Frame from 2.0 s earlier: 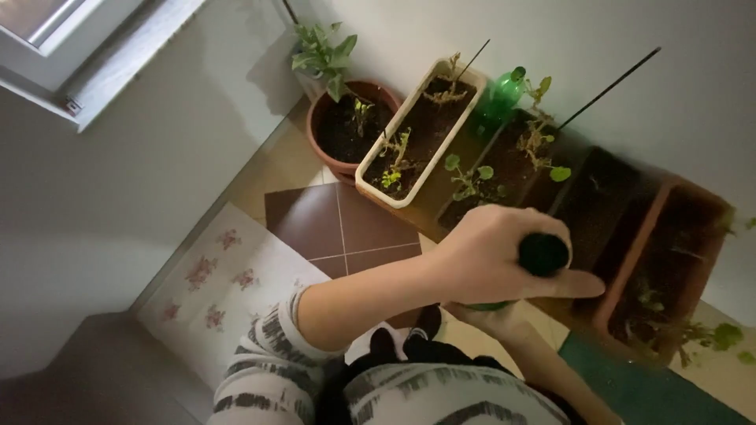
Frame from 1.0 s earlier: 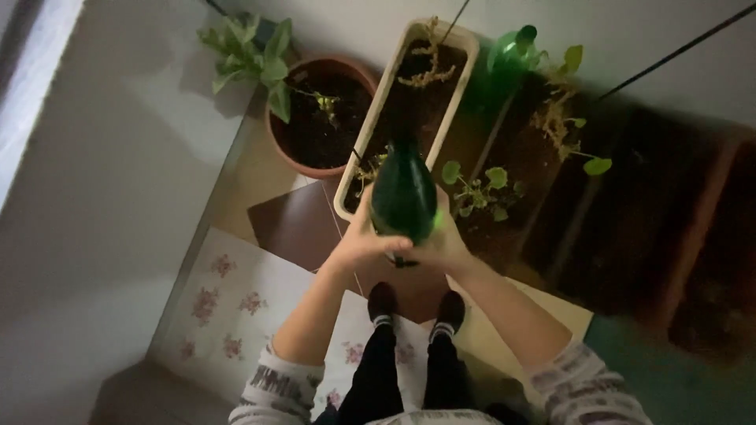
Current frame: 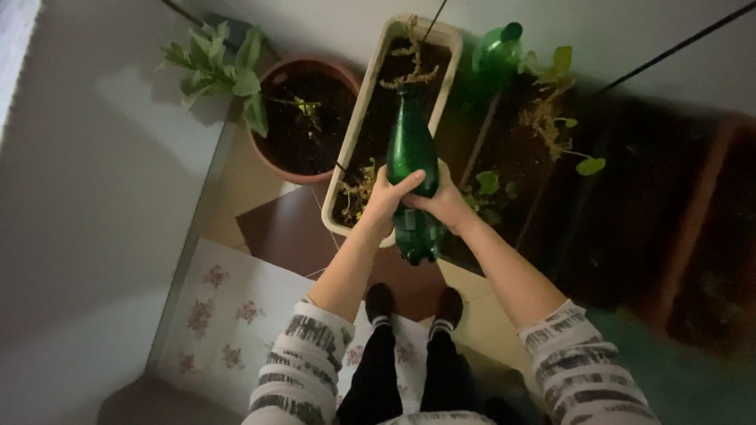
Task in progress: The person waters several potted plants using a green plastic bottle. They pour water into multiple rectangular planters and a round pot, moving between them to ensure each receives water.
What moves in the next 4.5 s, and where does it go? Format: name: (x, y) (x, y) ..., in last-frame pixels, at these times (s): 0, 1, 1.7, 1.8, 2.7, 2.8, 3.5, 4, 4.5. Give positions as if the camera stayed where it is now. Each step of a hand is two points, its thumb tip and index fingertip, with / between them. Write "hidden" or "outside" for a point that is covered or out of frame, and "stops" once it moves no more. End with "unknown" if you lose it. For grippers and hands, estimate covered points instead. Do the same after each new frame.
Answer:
green plastic bottle: (413, 177) (422, 156) (414, 206) (417, 208) (428, 195) (425, 186) (422, 140) (437, 131) (424, 190)
left hand: (421, 171)/(400, 163) (435, 150)/(405, 141) (425, 196)/(399, 192) (433, 201)/(401, 197) (438, 187)/(411, 180) (440, 179)/(408, 174) (447, 122)/(402, 131) (462, 121)/(413, 119) (442, 178)/(409, 175)
right hand: (393, 199)/(421, 162) (399, 168)/(433, 139) (393, 223)/(419, 184) (395, 227)/(421, 187) (406, 210)/(437, 170) (402, 202)/(436, 161) (401, 158)/(432, 126) (415, 147)/(440, 119) (409, 207)/(435, 170)

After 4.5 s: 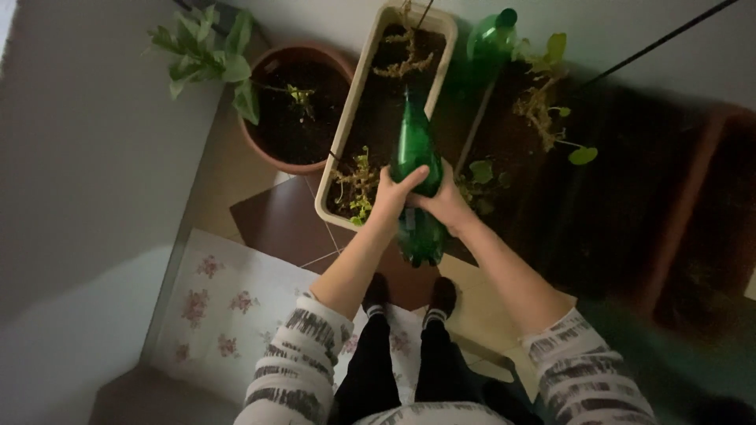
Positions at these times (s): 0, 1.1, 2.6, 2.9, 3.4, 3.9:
green plastic bottle: (417, 177) (414, 259) (401, 267) (414, 267) (443, 274) (437, 264)
left hand: (434, 164)/(402, 162) (416, 243)/(398, 238) (402, 249)/(390, 250) (417, 258)/(399, 260) (456, 263)/(424, 259) (441, 255)/(424, 253)
right hand: (402, 194)/(429, 157) (407, 278)/(422, 230) (404, 288)/(402, 231) (419, 298)/(413, 239) (445, 301)/(443, 241) (435, 293)/(439, 233)

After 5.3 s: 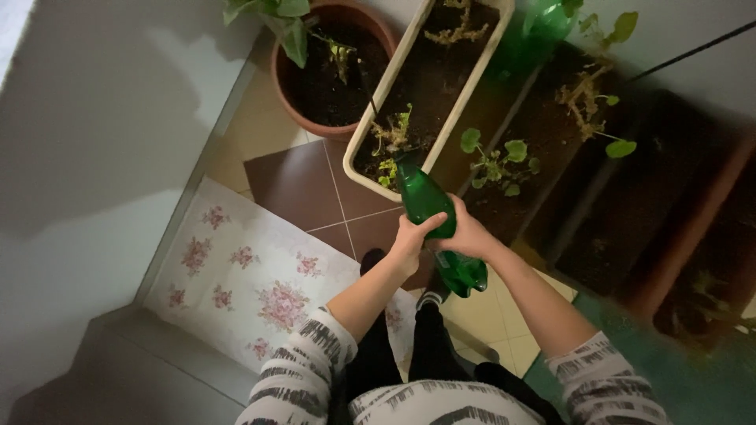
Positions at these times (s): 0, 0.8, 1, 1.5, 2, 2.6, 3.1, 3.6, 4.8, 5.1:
green plastic bottle: (437, 224) (431, 216) (424, 209) (459, 238) (499, 269) (520, 264) (518, 255) (509, 258) (486, 288) (490, 298)
left hand: (441, 214)/(428, 211) (442, 222)/(412, 194) (425, 219)/(411, 191) (473, 261)/(451, 214) (517, 281)/(500, 251) (539, 278)/(517, 255) (541, 266)/(502, 240) (537, 264)/(511, 239) (513, 291)/(466, 272) (521, 303)/(468, 279)
right hand: (428, 244)/(445, 196) (409, 240)/(450, 193) (404, 238)/(452, 191) (431, 252)/(490, 226) (480, 273)/(535, 246) (503, 269)/(548, 238) (502, 259)/(544, 228) (495, 264)/(534, 231) (473, 295)/(505, 255) (475, 305)/(505, 266)

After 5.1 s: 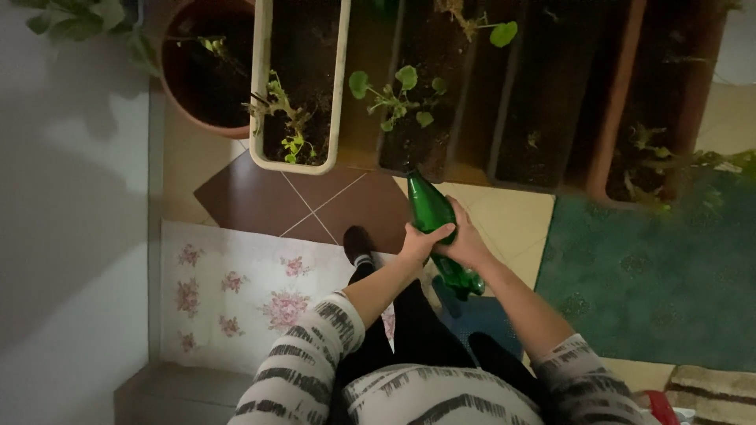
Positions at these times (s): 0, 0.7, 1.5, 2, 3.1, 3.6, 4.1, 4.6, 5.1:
green plastic bottle: (439, 230) (458, 232) (469, 222) (470, 204) (461, 159) (459, 134) (462, 102) (463, 78) (464, 68)
left hand: (462, 223)/(419, 220) (482, 232)/(439, 223) (487, 223)/(461, 218) (488, 201)/(466, 197) (483, 148)/(430, 156) (480, 119)/(433, 133) (481, 79)/(430, 104) (492, 56)/(432, 80) (494, 42)/(431, 66)
right hand: (426, 242)/(446, 194) (449, 247)/(468, 199) (459, 236)/(480, 188) (456, 210)/(480, 160) (445, 170)/(473, 125) (442, 140)/(473, 96) (445, 110)/(476, 65) (440, 81)/(483, 43) (444, 66)/(490, 32)

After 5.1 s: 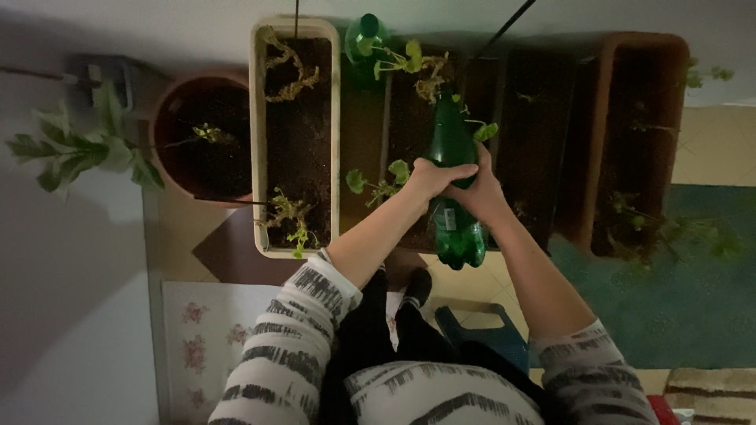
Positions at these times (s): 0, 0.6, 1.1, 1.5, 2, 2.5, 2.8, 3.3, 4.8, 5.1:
green plastic bottle: (455, 175) (446, 175) (464, 207) (517, 189) (528, 145) (532, 136) (530, 134) (528, 139) (512, 176) (488, 218)
left hand: (482, 165)/(423, 163) (476, 164)/(422, 163) (492, 198)/(429, 196) (539, 194)/(482, 182) (549, 147)/(487, 143) (545, 133)/(500, 140) (540, 127)/(497, 139) (537, 137)/(498, 145) (534, 201)/(470, 174) (510, 240)/(448, 202)
right hand: (437, 178)/(475, 138) (429, 183)/(464, 141) (447, 218)/(481, 170) (504, 207)/(537, 147) (515, 163)/(545, 104) (529, 154)/(535, 93) (527, 151)/(528, 94) (525, 161)/(528, 101) (500, 215)/(529, 135) (474, 244)/(512, 180)

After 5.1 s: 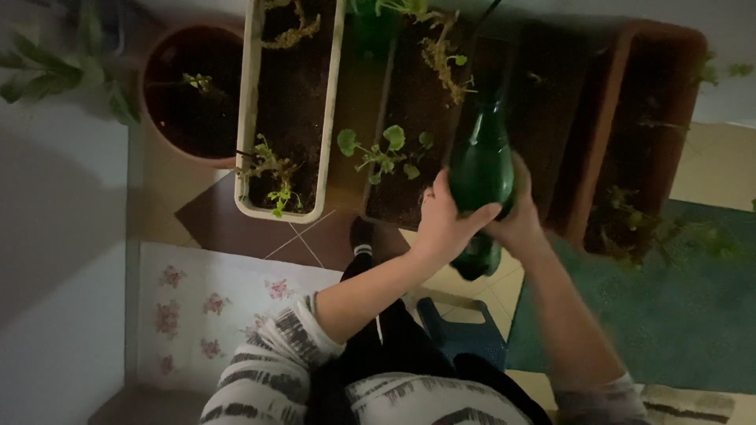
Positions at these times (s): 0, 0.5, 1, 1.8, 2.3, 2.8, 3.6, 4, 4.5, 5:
green plastic bottle: (482, 189) (445, 232) (449, 221) (435, 251) (420, 263) (431, 276) (557, 296) (555, 297) (529, 290) (525, 282)
left hand: (503, 208)/(442, 170) (461, 234)/(421, 211) (463, 217)/(424, 199) (446, 247)/(419, 231) (430, 262)/(399, 243) (438, 276)/(407, 255) (577, 318)/(533, 256) (577, 310)/(531, 263) (549, 295)/(506, 266) (541, 284)/(505, 262)
right hand: (464, 215)/(512, 153) (432, 234)/(468, 200) (437, 217)/(473, 188) (422, 252)/(454, 217) (405, 268)/(431, 225) (416, 287)/(437, 234) (532, 299)/(605, 268) (540, 300)/(597, 277) (515, 290)/(558, 265) (512, 285)/(551, 260)

